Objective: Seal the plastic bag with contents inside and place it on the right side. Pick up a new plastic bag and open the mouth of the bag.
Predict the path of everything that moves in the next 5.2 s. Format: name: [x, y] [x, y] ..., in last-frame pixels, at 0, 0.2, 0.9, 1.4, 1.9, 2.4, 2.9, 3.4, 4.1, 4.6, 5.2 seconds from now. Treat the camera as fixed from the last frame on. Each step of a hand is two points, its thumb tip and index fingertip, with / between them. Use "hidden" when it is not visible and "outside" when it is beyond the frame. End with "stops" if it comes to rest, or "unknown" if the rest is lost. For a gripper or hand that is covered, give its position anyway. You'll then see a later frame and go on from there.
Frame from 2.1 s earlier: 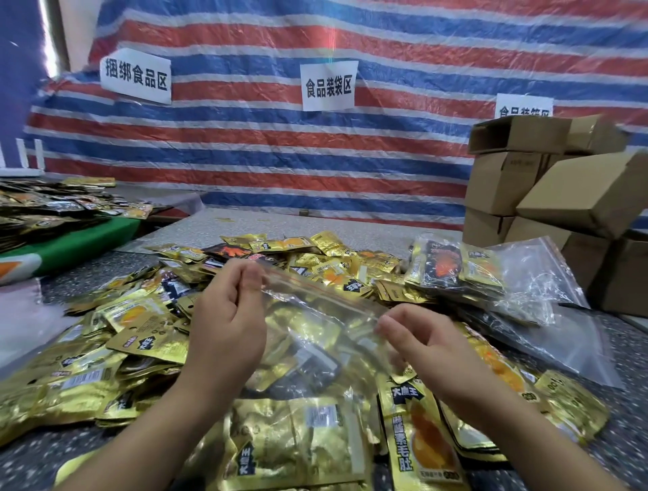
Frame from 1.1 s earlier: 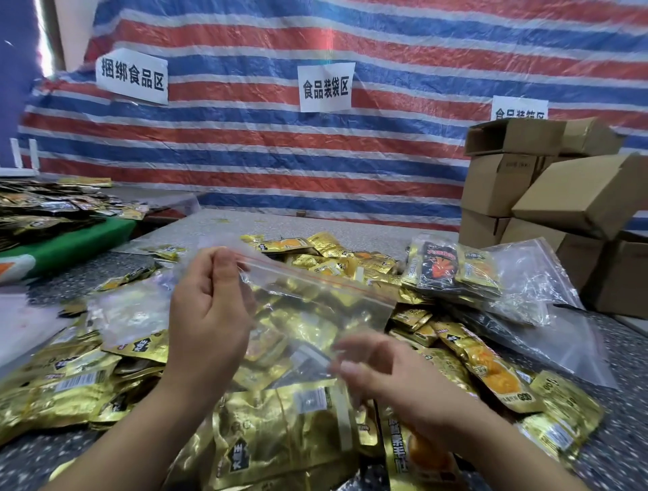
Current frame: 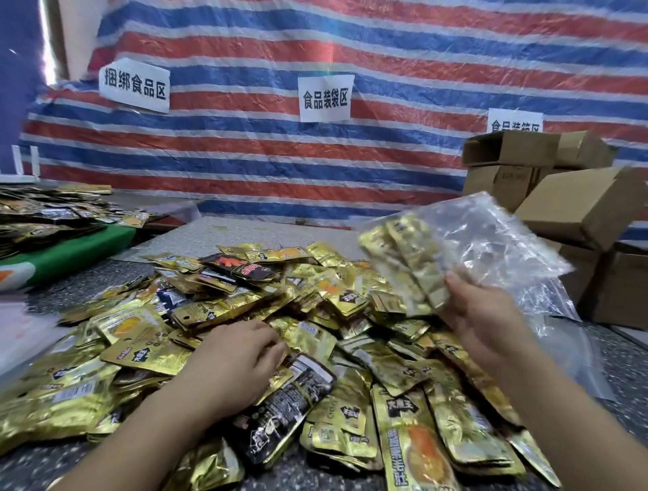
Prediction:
clear zip bag filled with gold packets: [461, 253] [489, 242] [487, 262] [486, 270] stops
clear zip bag with red seal line: hidden hidden hidden hidden hidden hidden hidden outside [27, 331] [146, 336] [325, 315]
left hand: [286, 341]/[282, 343] [287, 341]/[281, 346] [284, 340]/[281, 345] [284, 340]/[279, 346] [286, 335]/[281, 340] [176, 263]/[173, 258] [4, 344]/outside outside [1, 314]/outside [264, 285]/[262, 307] [365, 378]/[385, 345]
right hand: [441, 279]/[431, 282] [462, 252]/[458, 255] [461, 268]/[454, 270] [440, 275]/[429, 284] [355, 328]/[373, 372] [351, 342]/[368, 382] [341, 349]/[367, 387] [340, 353]/[364, 390] [338, 354]/[360, 394] [351, 338]/[367, 381] [373, 324]/[356, 364]

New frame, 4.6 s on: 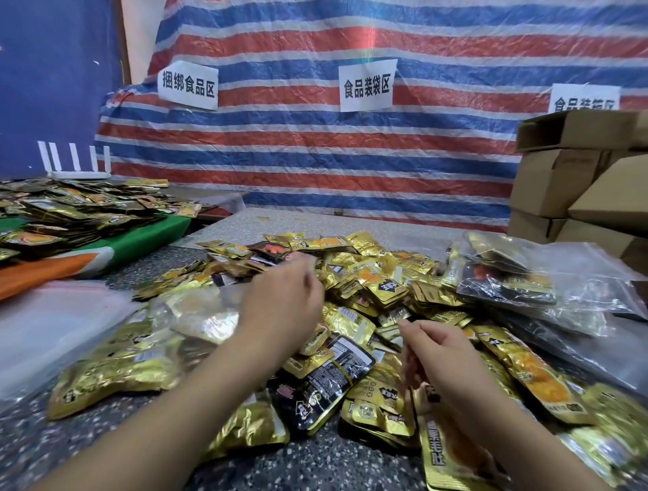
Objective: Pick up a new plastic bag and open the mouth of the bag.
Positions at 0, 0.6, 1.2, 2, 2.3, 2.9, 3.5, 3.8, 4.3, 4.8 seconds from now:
clear zip bag with red seal line: [213, 309] [370, 300] [429, 310] [449, 306] [447, 302] [449, 308] [407, 334] [419, 328] [407, 304] [397, 358]
left hand: [313, 269]/[311, 289] [409, 360]/[430, 331] [399, 341]/[395, 328] [393, 351]/[377, 360] [409, 375]/[376, 368] [397, 359]/[397, 372] [363, 330]/[394, 280] [437, 399]/[429, 340] [357, 302]/[367, 326] [312, 265]/[311, 301]
right hand: [395, 322]/[410, 365] [417, 311]/[399, 348] [472, 286]/[457, 295] [386, 334]/[382, 340] [375, 344]/[375, 350] [384, 339]/[394, 359] [428, 313]/[446, 350] [441, 323]/[457, 352] [452, 299]/[452, 283] [421, 347]/[433, 353]

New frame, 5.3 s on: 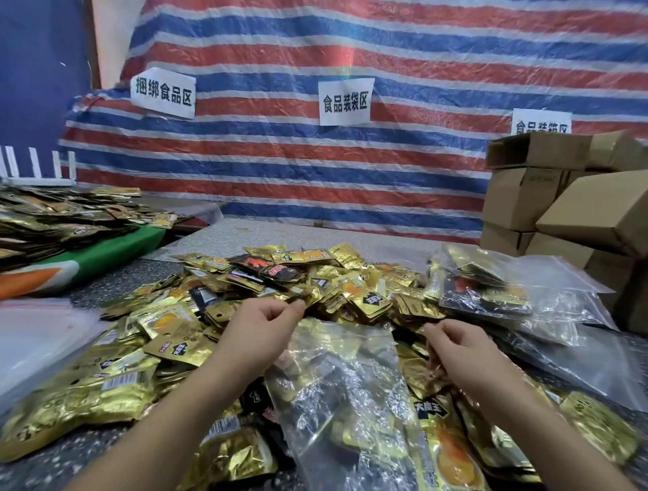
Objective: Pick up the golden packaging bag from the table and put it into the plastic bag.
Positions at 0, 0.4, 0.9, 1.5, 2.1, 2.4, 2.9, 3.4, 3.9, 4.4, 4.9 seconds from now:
clear zip bag with red seal line: [344, 400] [353, 407] [353, 404] [350, 407] [362, 404] [351, 402] [348, 382] [346, 385] [343, 385] [355, 363] [349, 352]
bundle of golden snack packets: [417, 307] [407, 301] [397, 308] [408, 299] [379, 272] [366, 314] [373, 320] [370, 348] [340, 426] [353, 393] [343, 417]
left hand: [301, 295]/[280, 335] [312, 311]/[293, 345] [311, 310]/[288, 344] [318, 311]/[294, 348] [329, 323]/[309, 353] [322, 308]/[307, 341] [317, 287]/[318, 289] [328, 305]/[342, 338] [320, 309]/[329, 322] [324, 293]/[339, 315] [307, 271]/[343, 301]
right hand: [424, 322]/[429, 353] [415, 321]/[414, 299] [402, 304]/[395, 295] [412, 310]/[397, 296] [390, 261]/[372, 258] [361, 296]/[354, 294] [366, 308]/[357, 304] [353, 325]/[355, 336] [342, 295]/[357, 336] [364, 271]/[374, 288] [376, 243]/[387, 264]

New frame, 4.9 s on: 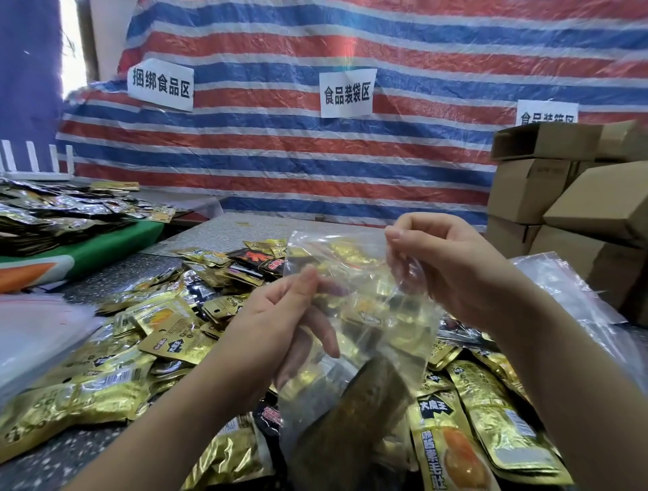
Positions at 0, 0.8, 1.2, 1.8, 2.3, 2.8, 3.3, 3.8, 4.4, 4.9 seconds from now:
clear zip bag with red seal line: [354, 354] [320, 344] [345, 300] [357, 280] [356, 285] [334, 318] [319, 316] [300, 348] [295, 354] [329, 348]
bundle of golden snack packets: [349, 425] [323, 408] [338, 341] [342, 317] [337, 318] [337, 383] [327, 382] [314, 396] [318, 401] [319, 409]
bundle of golden snack packets: hidden hidden hidden hidden hidden hidden [366, 311] [360, 321] [391, 266] [433, 188]
left hand: [309, 267]/[348, 299] [290, 265]/[317, 271] [325, 292]/[322, 316] [329, 342]/[323, 317] [334, 356]/[325, 318] [323, 315]/[333, 326] [295, 281]/[304, 289] [285, 269]/[296, 281] [267, 269]/[287, 279] [315, 278]/[331, 303]
right hand: [383, 238]/[395, 261] [346, 335]/[333, 342] [356, 288]/[360, 317] [359, 302]/[365, 314] [374, 285]/[360, 304] [355, 277]/[345, 323] [367, 322]/[370, 294] [362, 339]/[356, 308] [395, 269]/[395, 268] [455, 192]/[434, 181]

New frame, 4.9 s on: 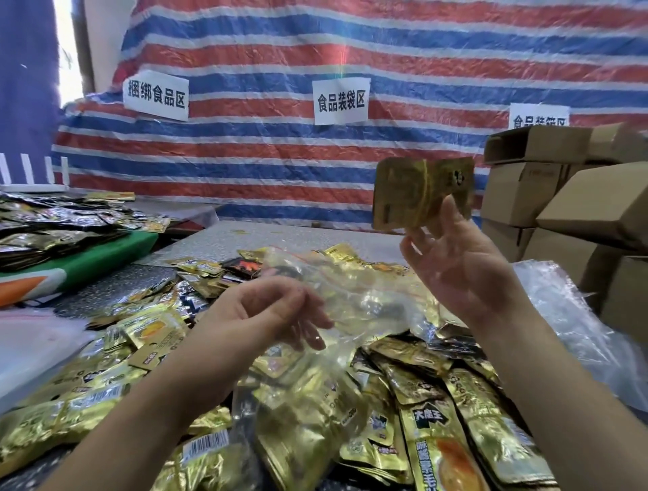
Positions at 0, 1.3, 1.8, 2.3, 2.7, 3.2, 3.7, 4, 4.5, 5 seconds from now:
clear zip bag with red seal line: [319, 359] [315, 387] [316, 393] [312, 397] [300, 377] [327, 373] [333, 386] [332, 384] [334, 394] [333, 394]
bundle of golden snack packets: [309, 423] [306, 445] [306, 454] [300, 460] [302, 447] [330, 467] [310, 483] stops
bundle of golden snack packets: [423, 194] [340, 308] [350, 335] [320, 376] [320, 339] [349, 387] [351, 421] [349, 414] [351, 424] [351, 422]
left hand: [304, 288]/[321, 313] [307, 295]/[325, 309] [314, 302]/[333, 309] [299, 293]/[316, 302] [260, 262]/[284, 268] [284, 277]/[312, 290] [286, 289]/[310, 301] [284, 288]/[300, 297] [295, 296]/[315, 306] [306, 297]/[320, 300]
right hand: [445, 198]/[424, 188] [345, 289]/[331, 260] [339, 323]/[331, 287] [318, 310]/[319, 319] [342, 303]/[347, 315] [375, 305]/[374, 306] [360, 320]/[376, 330] [353, 313]/[368, 320] [323, 300]/[328, 315] [311, 298]/[318, 308]

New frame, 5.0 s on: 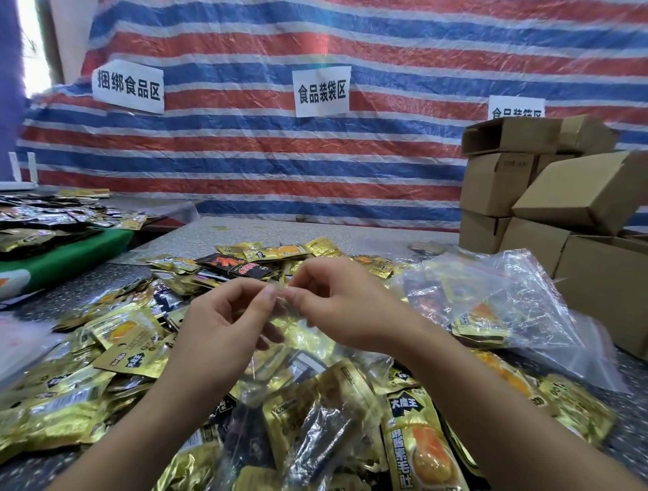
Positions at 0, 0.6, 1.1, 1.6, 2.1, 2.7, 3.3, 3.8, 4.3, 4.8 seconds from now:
clear zip bag with red seal line: [304, 390] [303, 393] [302, 393] [303, 393] [302, 394] [301, 393] [299, 395] [299, 393] [321, 364] [352, 330]
bundle of golden snack packets: [283, 481] [285, 483] [285, 486] [285, 485] [283, 485] [284, 485] outside outside [283, 464] [299, 408]
bundle of golden snack packets: [322, 417] [321, 419] [321, 419] [321, 419] [321, 420] [319, 418] [317, 420] [312, 422] [334, 395] [361, 366]
left hand: [274, 290]/[289, 293] [274, 293]/[284, 302] [272, 290]/[284, 301] [272, 296]/[283, 306] [276, 296]/[285, 310] [268, 287]/[279, 303] [271, 291]/[284, 308] [256, 271]/[271, 288] [299, 222]/[312, 252] [339, 189]/[349, 219]
right hand: [281, 291]/[289, 302] [276, 299]/[285, 311] [281, 293]/[286, 311] [277, 298]/[282, 314] [279, 300]/[281, 311] [278, 300]/[283, 310] [273, 302]/[288, 313] [277, 290]/[292, 302] [309, 240]/[312, 259] [339, 209]/[349, 231]

